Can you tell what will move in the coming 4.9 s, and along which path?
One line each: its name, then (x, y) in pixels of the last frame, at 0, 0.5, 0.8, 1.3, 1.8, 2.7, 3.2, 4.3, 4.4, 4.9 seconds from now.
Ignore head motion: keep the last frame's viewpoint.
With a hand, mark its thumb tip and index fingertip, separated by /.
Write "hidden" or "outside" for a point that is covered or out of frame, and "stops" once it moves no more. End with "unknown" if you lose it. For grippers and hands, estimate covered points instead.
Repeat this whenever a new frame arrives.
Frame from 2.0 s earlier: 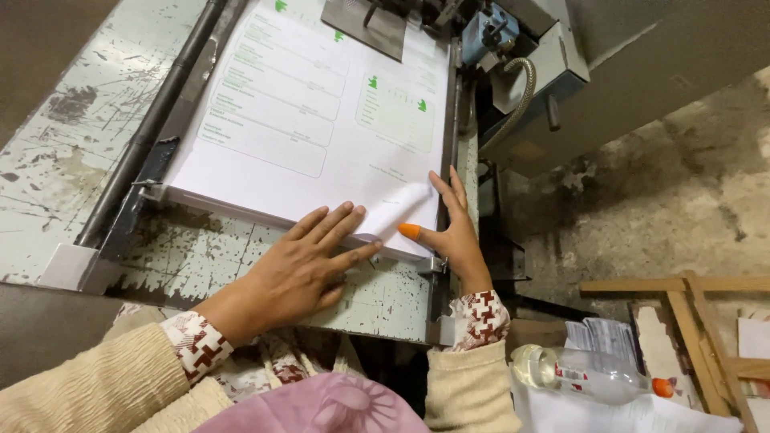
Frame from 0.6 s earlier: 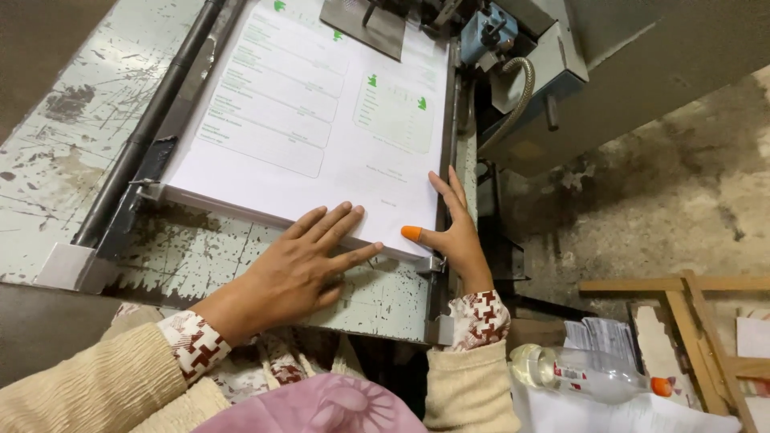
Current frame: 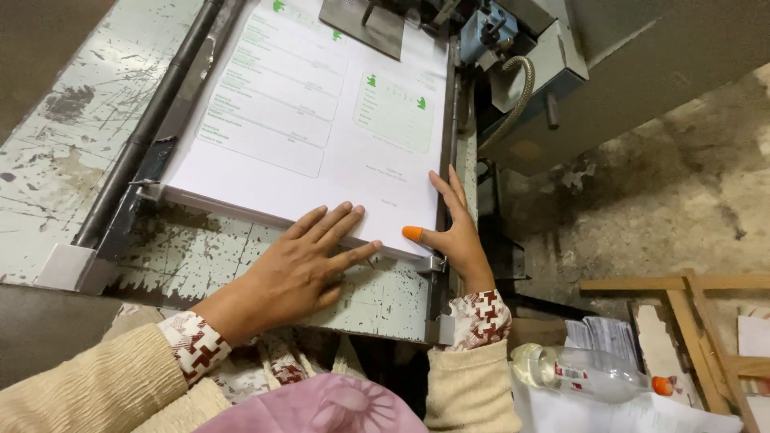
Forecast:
left hand: (343, 284)/(381, 243) (341, 286)/(382, 245) (339, 285)/(383, 244) (340, 286)/(382, 241) (334, 263)/(370, 237) (342, 251)/(354, 223) (365, 243)/(378, 216) stops
right hand: (401, 234)/(431, 174) (401, 234)/(430, 173) (398, 228)/(432, 171) (406, 228)/(433, 170) (448, 223)/(456, 196) (439, 245)/(439, 226) (446, 244)/(450, 222) (436, 248)/(444, 227) stops

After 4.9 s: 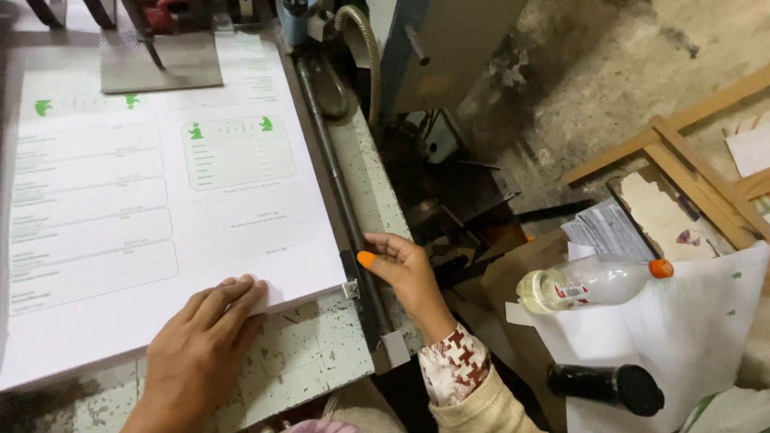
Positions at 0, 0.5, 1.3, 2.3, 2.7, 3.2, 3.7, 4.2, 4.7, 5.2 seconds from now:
left hand: (263, 314)/(261, 282) (258, 311)/(256, 285) (230, 327)/(257, 281) (289, 305)/(328, 241) (296, 299)/(332, 237) (287, 301)/(339, 238) (286, 288)/(345, 243) (309, 314)/(303, 262) (256, 340)/(277, 288) (235, 346)/(260, 298)
right hand: (363, 259)/(362, 235) (365, 232)/(363, 223) (365, 224)/(360, 235) (358, 220)/(347, 233) (366, 228)/(353, 231) (373, 231)/(360, 229) (373, 232)/(361, 226) (359, 245)/(349, 231) (369, 244)/(365, 226) (309, 279)/(334, 204)

